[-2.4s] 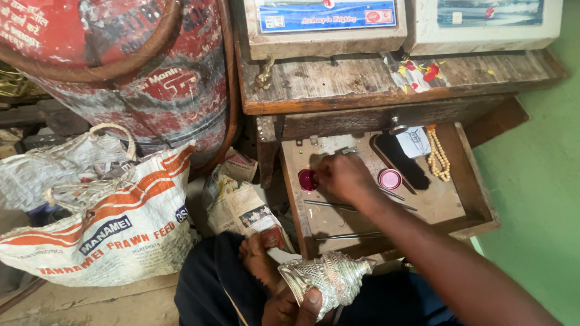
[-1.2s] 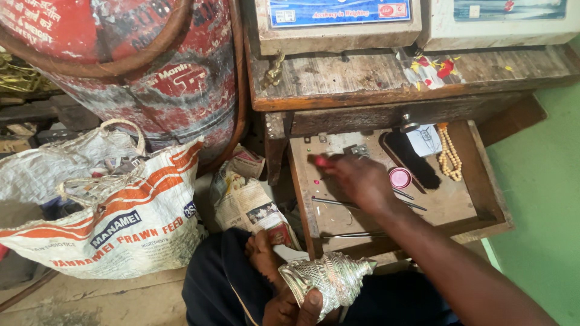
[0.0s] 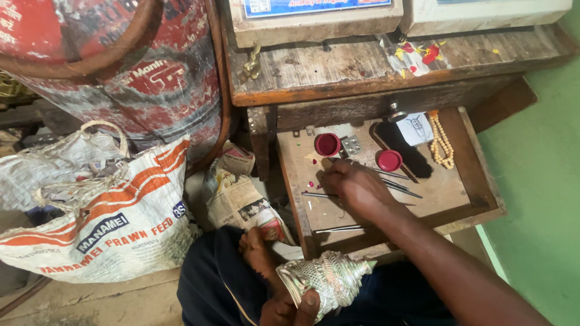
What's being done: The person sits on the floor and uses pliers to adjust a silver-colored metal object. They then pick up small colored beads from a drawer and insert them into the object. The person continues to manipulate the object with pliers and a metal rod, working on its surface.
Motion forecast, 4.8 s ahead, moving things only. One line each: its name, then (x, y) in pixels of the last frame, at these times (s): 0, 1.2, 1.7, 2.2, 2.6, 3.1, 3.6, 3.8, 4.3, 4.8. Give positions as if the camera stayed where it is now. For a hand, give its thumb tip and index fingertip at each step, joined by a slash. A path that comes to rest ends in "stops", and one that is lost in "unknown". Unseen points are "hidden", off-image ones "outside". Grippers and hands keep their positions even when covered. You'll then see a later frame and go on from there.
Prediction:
embossed silver crown ornament: (324, 281) (315, 276) (335, 255) (351, 245) (355, 250) (360, 252) stops
small purple bead: hidden hidden hidden (399, 249) (395, 257) (394, 258) (393, 259) (390, 260) stops
left hand: (312, 293)/(313, 280) (303, 290)/(305, 276) (324, 270)/(330, 252) (343, 253)/(351, 246) (352, 254)/(356, 263) (363, 257)/(372, 252) (364, 258)/(372, 257) stops
right hand: (332, 185)/(320, 175) (338, 188)/(333, 175) (410, 250)/(409, 240) (404, 257)/(400, 244) (398, 265)/(394, 251) (397, 271)/(394, 259) (397, 267)/(394, 254) (395, 268)/(393, 254) stops

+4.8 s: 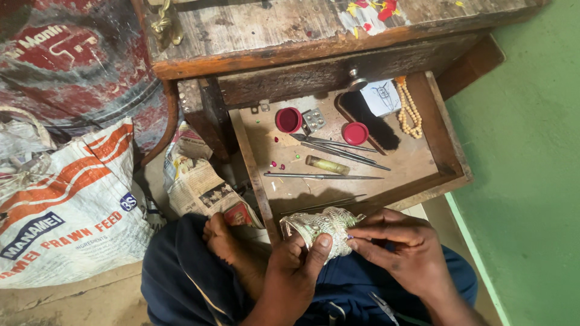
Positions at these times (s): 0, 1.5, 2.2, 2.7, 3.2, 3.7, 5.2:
embossed silver crown ornament: (321, 231) (324, 231) (323, 230) (325, 235) (328, 236) (324, 236) (325, 175)
small purple bead: (350, 237) hidden (345, 236) (341, 242) (344, 245) (347, 246) (336, 169)
left hand: (327, 239)/(336, 235) (326, 239)/(336, 231) (323, 241)/(328, 231) (332, 241)/(329, 227) (336, 243)/(334, 228) (338, 244)/(335, 229) (300, 201)/(320, 175)
right hand: (355, 245)/(352, 230) (356, 245)/(351, 231) (359, 253)/(353, 236) (372, 248)/(368, 229) (366, 255)/(361, 238) (357, 252)/(351, 239) (414, 265)/(417, 252)

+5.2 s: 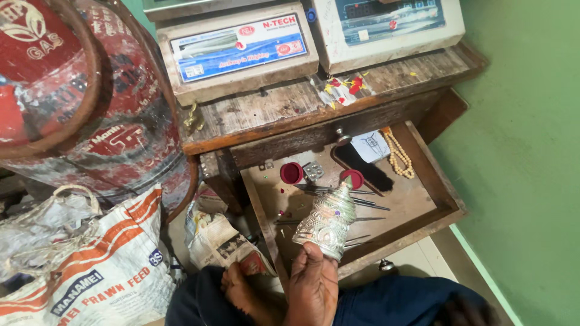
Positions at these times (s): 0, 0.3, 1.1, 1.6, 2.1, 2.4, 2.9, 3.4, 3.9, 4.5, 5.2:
embossed silver crown ornament: (328, 220) (334, 222) (342, 212) (300, 208) (379, 252) (348, 307) (332, 296) (330, 276) (316, 229) (235, 239) (318, 246)
long metal tweezers: (357, 241) (357, 241) (357, 241) (357, 241) (357, 241) (357, 241) (357, 241) (357, 241) (357, 241) (327, 252) (384, 225)
left hand: (307, 246)/(324, 221) (311, 254)/(332, 228) (323, 302)/(352, 289) (216, 324)/(213, 311) (267, 323)/(259, 300) outside/(299, 265) (315, 312)/(309, 258) outside/(322, 235) (329, 263)/(309, 193) (266, 275)/(215, 210) (336, 280)/(308, 215)
right hand: (438, 308)/(439, 294) (377, 291)/(362, 276) (337, 233)/(344, 193) (314, 247)/(302, 177) (399, 281)/(374, 237) outside/(333, 283) (375, 312)/(318, 266) (380, 285)/(328, 242) (414, 285)/(412, 271) (347, 254)/(341, 249) (396, 208)/(390, 209)

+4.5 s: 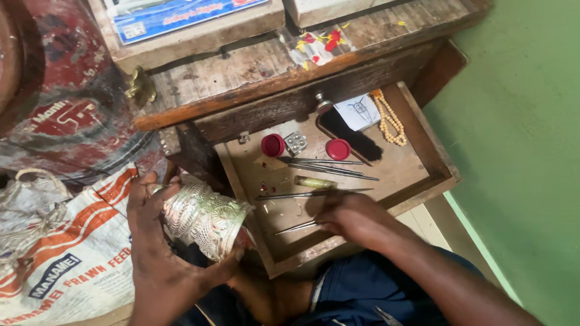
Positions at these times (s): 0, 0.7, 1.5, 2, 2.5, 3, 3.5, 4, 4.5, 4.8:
embossed silver crown ornament: (201, 217) (296, 219) (294, 217) (294, 215) (294, 215) (294, 219) (290, 213) (298, 216) (300, 213) (301, 212)
long metal tweezers: (304, 225) (371, 195) (383, 182) stops
flat metal file: (328, 171) (328, 171) (328, 171) (317, 170) (316, 175) (330, 167) (367, 211) (315, 201) (311, 201) (309, 202)
left hand: (239, 251)/(174, 188) (316, 253)/(284, 189) (313, 248)/(281, 184) (315, 248)/(278, 182) (317, 247)/(275, 179) (287, 253)/(299, 175) (286, 234)/(286, 208) (290, 230)/(299, 203) (298, 229)/(304, 205) (297, 232)/(303, 209)
right hand: (331, 225)/(326, 221) (385, 176)/(379, 178) (348, 180)/(337, 172) (345, 178)/(331, 174) (341, 176)/(336, 176) (349, 178)/(348, 167) (361, 193)/(354, 180) (339, 230)/(335, 207) (336, 230)/(330, 213) (331, 234)/(326, 216)

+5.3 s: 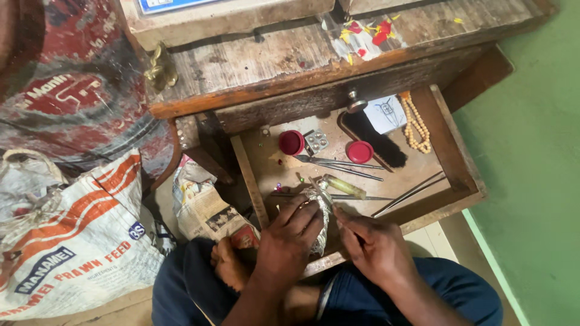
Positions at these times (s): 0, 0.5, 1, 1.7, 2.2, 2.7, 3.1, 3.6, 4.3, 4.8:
flat metal file: (324, 197) (319, 197) (323, 203) (325, 208) (324, 201) (324, 206) (318, 196) (319, 199) (324, 210) (325, 209)

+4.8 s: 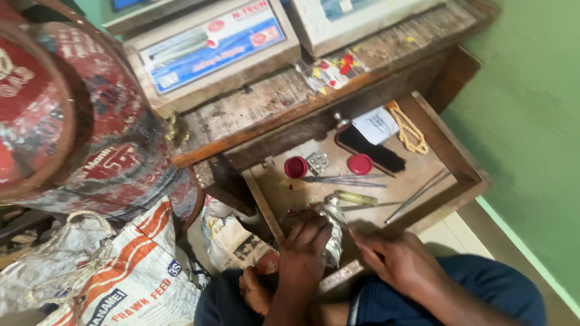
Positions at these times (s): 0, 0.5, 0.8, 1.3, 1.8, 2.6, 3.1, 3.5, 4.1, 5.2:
flat metal file: (337, 221) (349, 202) (345, 208) (332, 211) (335, 217) (331, 209) (330, 212) (330, 213) (337, 219) (332, 213)
right hand: (358, 246)/(347, 227) (373, 234)/(369, 215) (368, 237)/(361, 218) (359, 246)/(351, 232) (354, 246)/(346, 229) (357, 242)/(350, 233) (354, 246)/(345, 229) (354, 244)/(345, 229) (354, 243)/(344, 226) (354, 241)/(343, 223)

